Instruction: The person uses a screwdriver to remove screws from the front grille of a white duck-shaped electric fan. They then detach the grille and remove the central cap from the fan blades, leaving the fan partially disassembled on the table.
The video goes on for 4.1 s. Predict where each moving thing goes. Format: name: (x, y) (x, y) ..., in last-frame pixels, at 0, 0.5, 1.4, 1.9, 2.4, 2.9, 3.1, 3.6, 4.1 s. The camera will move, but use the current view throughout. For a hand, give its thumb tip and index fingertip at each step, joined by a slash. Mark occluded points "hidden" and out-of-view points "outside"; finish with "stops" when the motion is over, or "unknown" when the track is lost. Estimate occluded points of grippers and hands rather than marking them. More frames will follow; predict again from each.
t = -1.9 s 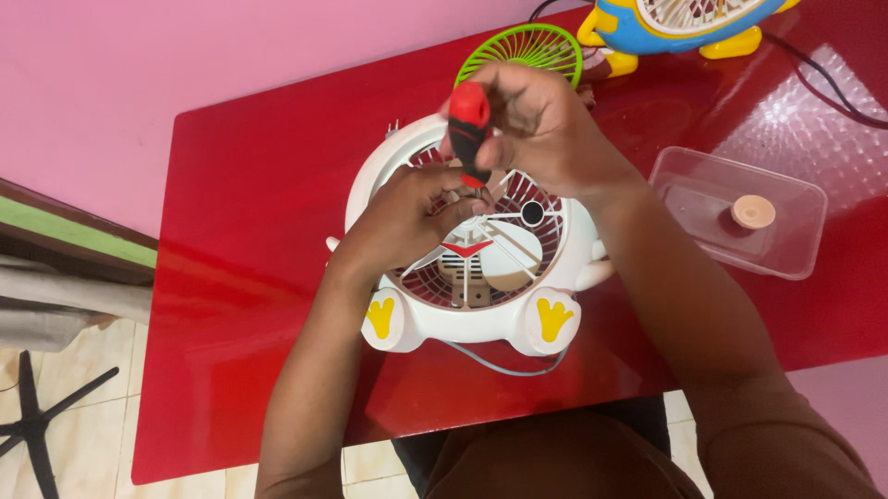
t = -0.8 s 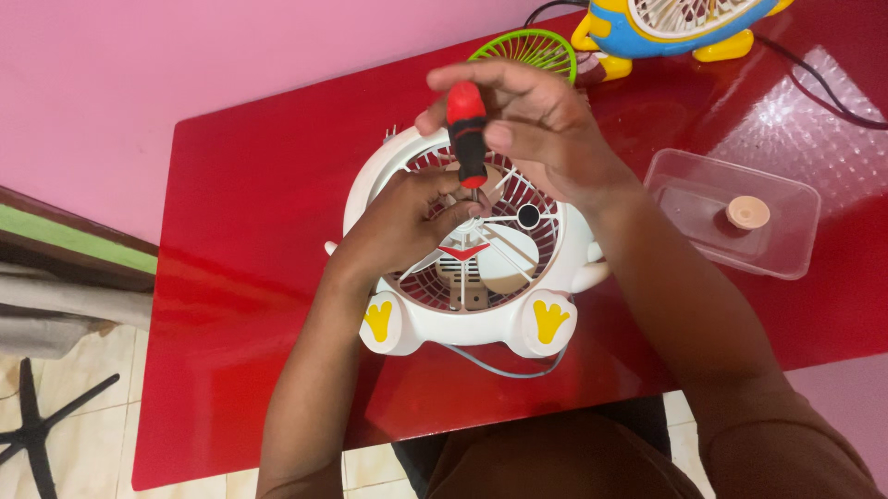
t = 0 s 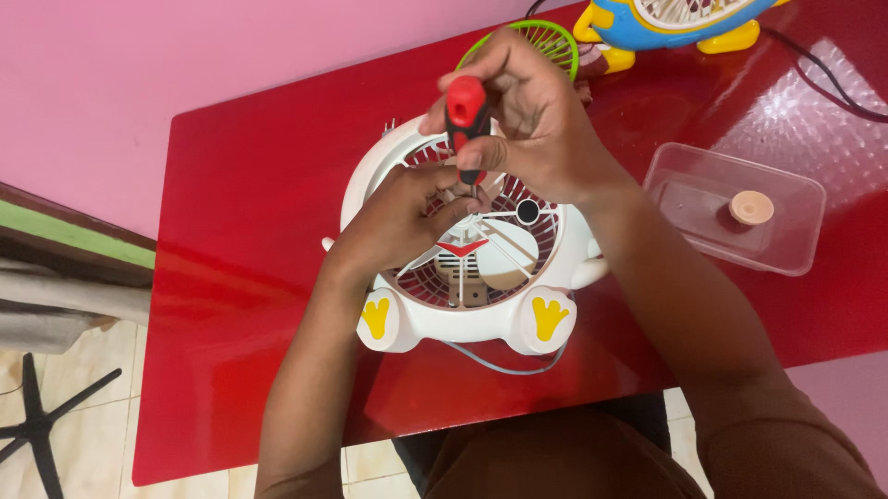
right hand: (468, 153)/(466, 93) (478, 155)/(481, 91) (474, 136)/(443, 77) (451, 154)/(480, 88) (477, 122)/(467, 79) (449, 133)/(493, 61) (457, 129)/(490, 73) (452, 141)/(478, 81) (471, 139)/(473, 80)

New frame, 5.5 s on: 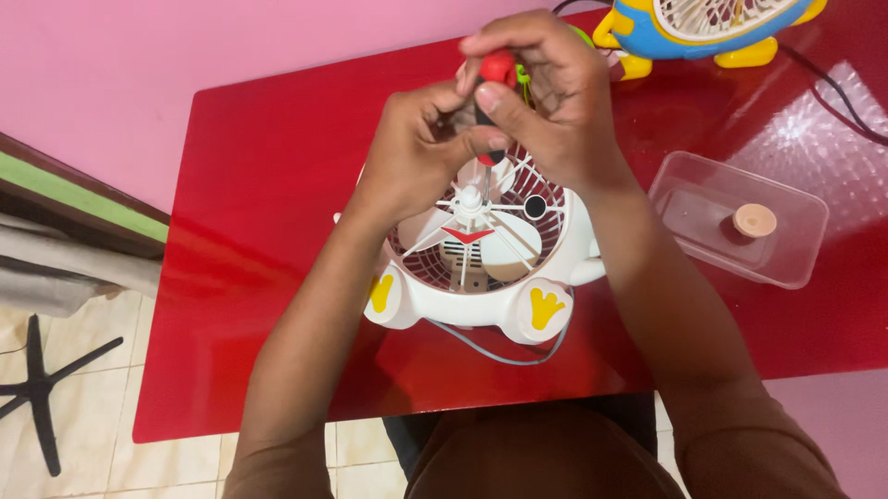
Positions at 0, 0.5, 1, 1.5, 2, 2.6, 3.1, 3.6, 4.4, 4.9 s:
red and black screwdriver: (490, 136) (492, 141) (490, 138) (487, 137) (494, 136) (492, 139) (492, 135) (496, 147) (491, 118) (708, 56)
left hand: (515, 136)/(517, 87) (495, 148)/(498, 111) (500, 153)/(500, 123) (497, 162)/(505, 130) (495, 162)/(499, 141) (514, 168)/(486, 130) (517, 166)/(487, 125) (512, 174)/(499, 133) (502, 156)/(496, 113) (475, 173)/(470, 140)
right hand: (481, 88)/(480, 61) (479, 88)/(464, 83) (498, 86)/(463, 75) (486, 88)/(461, 81) (488, 78)/(470, 80) (496, 86)/(466, 79) (494, 79)/(475, 74) (476, 92)/(471, 90) (471, 88)/(462, 19) (708, 4)/outside

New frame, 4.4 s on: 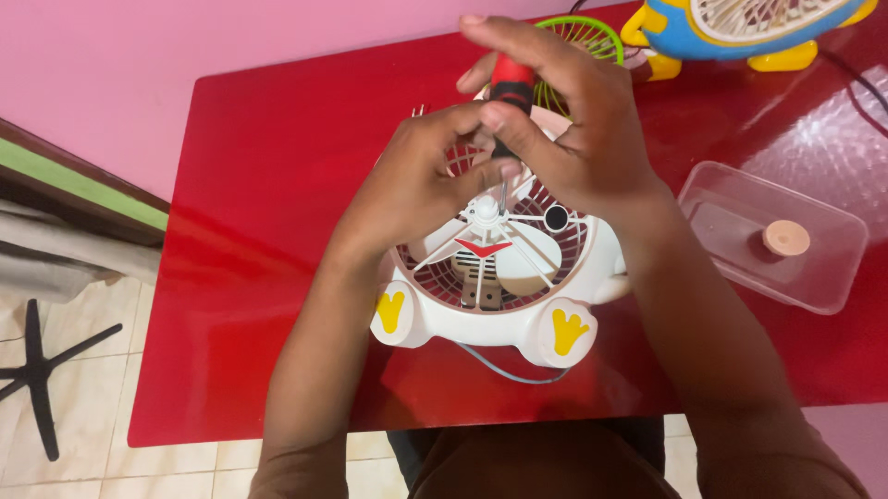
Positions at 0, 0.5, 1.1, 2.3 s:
red and black screwdriver: (506, 133) (734, 66) hidden (658, 215)
white duck-shaped electric fan: (484, 229) (484, 229) (532, 213) (460, 160)
left hand: (516, 172)/(511, 127) (487, 186)/(482, 151) (450, 165)/(430, 161) (353, 153)/(290, 116)
right hand: (488, 104)/(482, 32) (737, 13)/(776, 4) (634, 131)/(643, 124) (606, 320)/(566, 288)

